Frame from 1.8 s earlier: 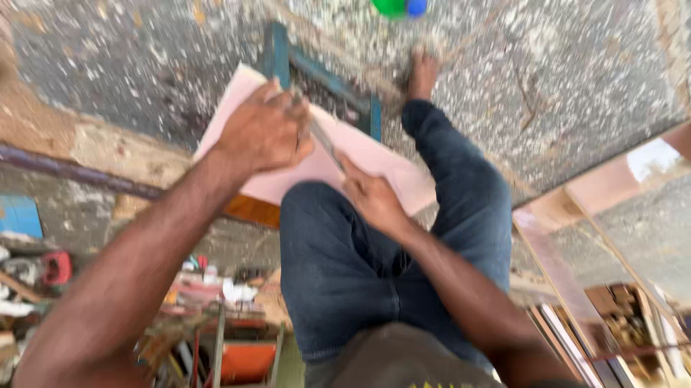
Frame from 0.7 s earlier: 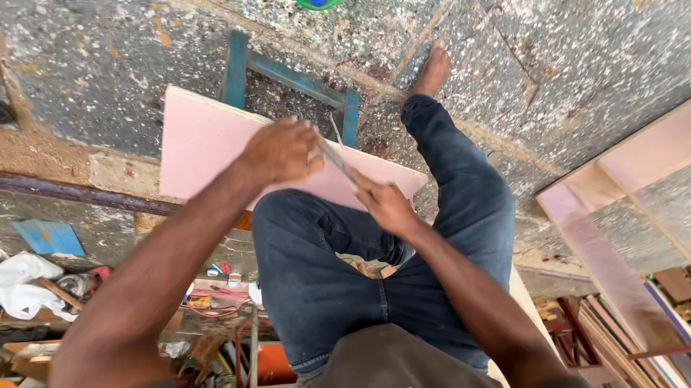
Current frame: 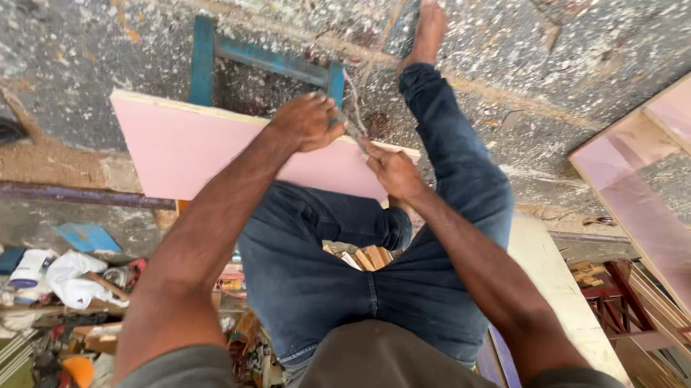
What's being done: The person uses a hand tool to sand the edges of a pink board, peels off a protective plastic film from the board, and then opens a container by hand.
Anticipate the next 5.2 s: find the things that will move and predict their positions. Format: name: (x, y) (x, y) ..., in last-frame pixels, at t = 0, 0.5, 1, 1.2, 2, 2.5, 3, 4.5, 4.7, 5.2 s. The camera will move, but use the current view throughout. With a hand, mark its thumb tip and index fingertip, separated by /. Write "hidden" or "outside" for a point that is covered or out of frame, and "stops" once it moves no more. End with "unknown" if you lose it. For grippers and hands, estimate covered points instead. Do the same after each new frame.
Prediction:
pink laminated board: (259, 156) (259, 156) (259, 156) (259, 156) (248, 136) (231, 144) (235, 147) (249, 142) stops
flat metal hand file: (352, 129) (377, 158) (397, 153) (404, 125) (203, 121) (153, 125) (150, 116) (211, 118) (245, 98) (255, 110)
left hand: (342, 131)/(329, 116) (367, 156)/(354, 132) (387, 151)/(380, 125) (377, 134)/(372, 102) (173, 145)/(150, 161) (166, 147)/(142, 162) (173, 144)/(149, 159) stops
right hand: (370, 165)/(364, 143) (393, 181)/(389, 156) (414, 184)/(411, 162) (414, 157)/(412, 133) (231, 170)/(218, 114) (176, 170)/(164, 115) (178, 172)/(173, 111) (254, 166)/(234, 122) (262, 138)/(246, 93) (289, 166)/(275, 121)

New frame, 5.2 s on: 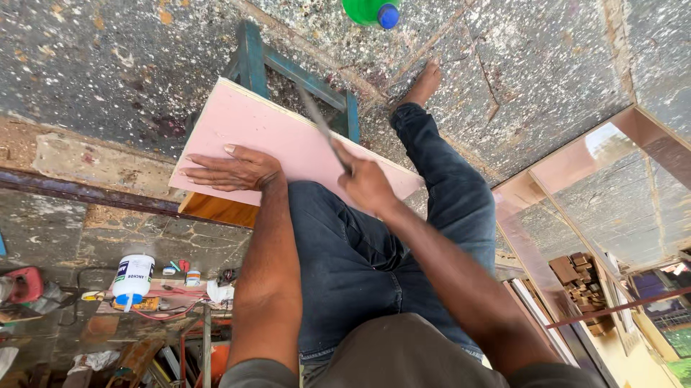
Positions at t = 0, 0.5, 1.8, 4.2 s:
pink laminated board: (286, 153) (294, 158) (291, 147) (326, 171)
flat metal hand file: (325, 131) (340, 153) (388, 157) (442, 195)
left hand: (227, 145)/(191, 155) (227, 146)/(192, 154) (218, 142)/(185, 150) (290, 162)/(265, 162)
right hand: (347, 183)/(339, 143) (363, 200)/(355, 160) (397, 192)/(392, 167) (436, 219)/(446, 194)

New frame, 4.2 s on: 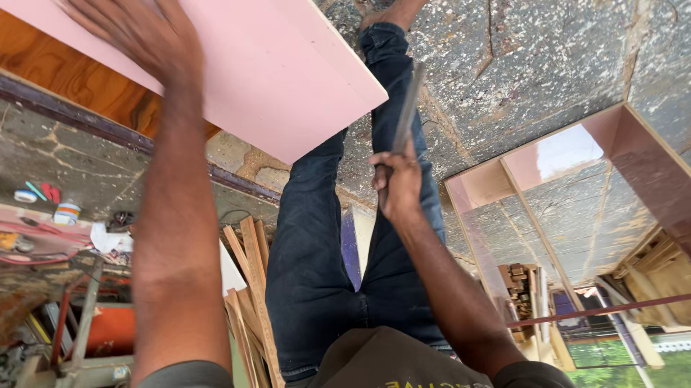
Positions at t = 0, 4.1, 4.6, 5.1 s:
pink laminated board: (232, 43) (161, 3) (166, 10) (166, 12)
left hand: (165, 4)/outside (214, 48)/(159, 23) stops

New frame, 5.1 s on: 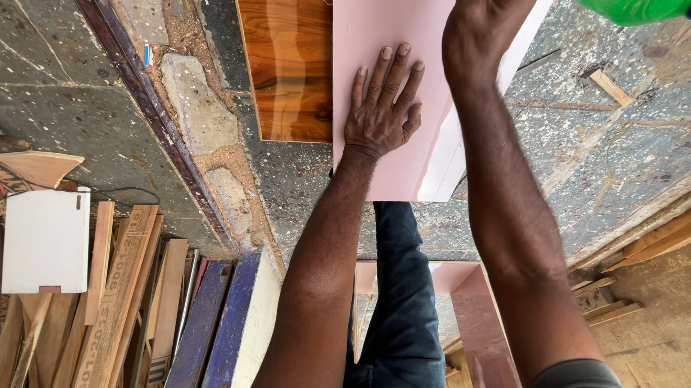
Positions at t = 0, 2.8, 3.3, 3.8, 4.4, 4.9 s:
pink laminated board: (421, 59) (380, 108) hidden hidden (400, 130) (396, 145)
clear plastic film piece: hidden (364, 84) (448, 331) hidden hidden hidden
clear plastic film piece: hidden hidden (384, 135) (378, 141) (382, 133) (395, 152)
left hand: (415, 100)/(419, 64) (345, 97)/(347, 88) (422, 337)/(424, 326) (378, 146)/(346, 130) (369, 130)/(348, 113) (392, 140)/(388, 137)

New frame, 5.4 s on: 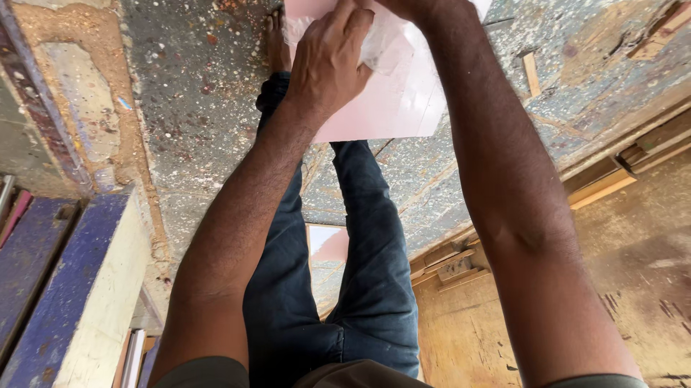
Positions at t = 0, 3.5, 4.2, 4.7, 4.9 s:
pink laminated board: (389, 32) hidden (374, 10) outside (367, 6)
clear plastic film piece: (378, 43) (240, 226) (163, 94) stops
left hand: (360, 46)/(363, 24) (220, 242)/(190, 223) (261, 176)/(247, 161) (302, 113)/(292, 96) (325, 108)/(313, 90)

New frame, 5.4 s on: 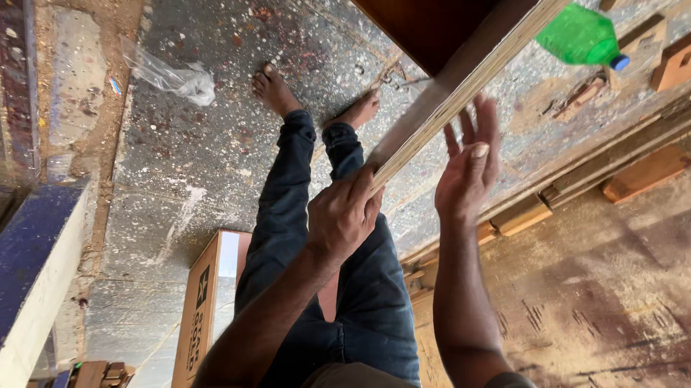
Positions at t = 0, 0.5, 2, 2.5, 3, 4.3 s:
pink laminated board: (486, 59) (453, 76) outside outside outside outside
left hand: (383, 185)/(372, 161) (382, 178)/(372, 162) (398, 267)/(402, 236) (182, 328)/(241, 273) outside outside
right hand: (473, 141)/(486, 106) (418, 168)/(425, 144) outside outside outside outside

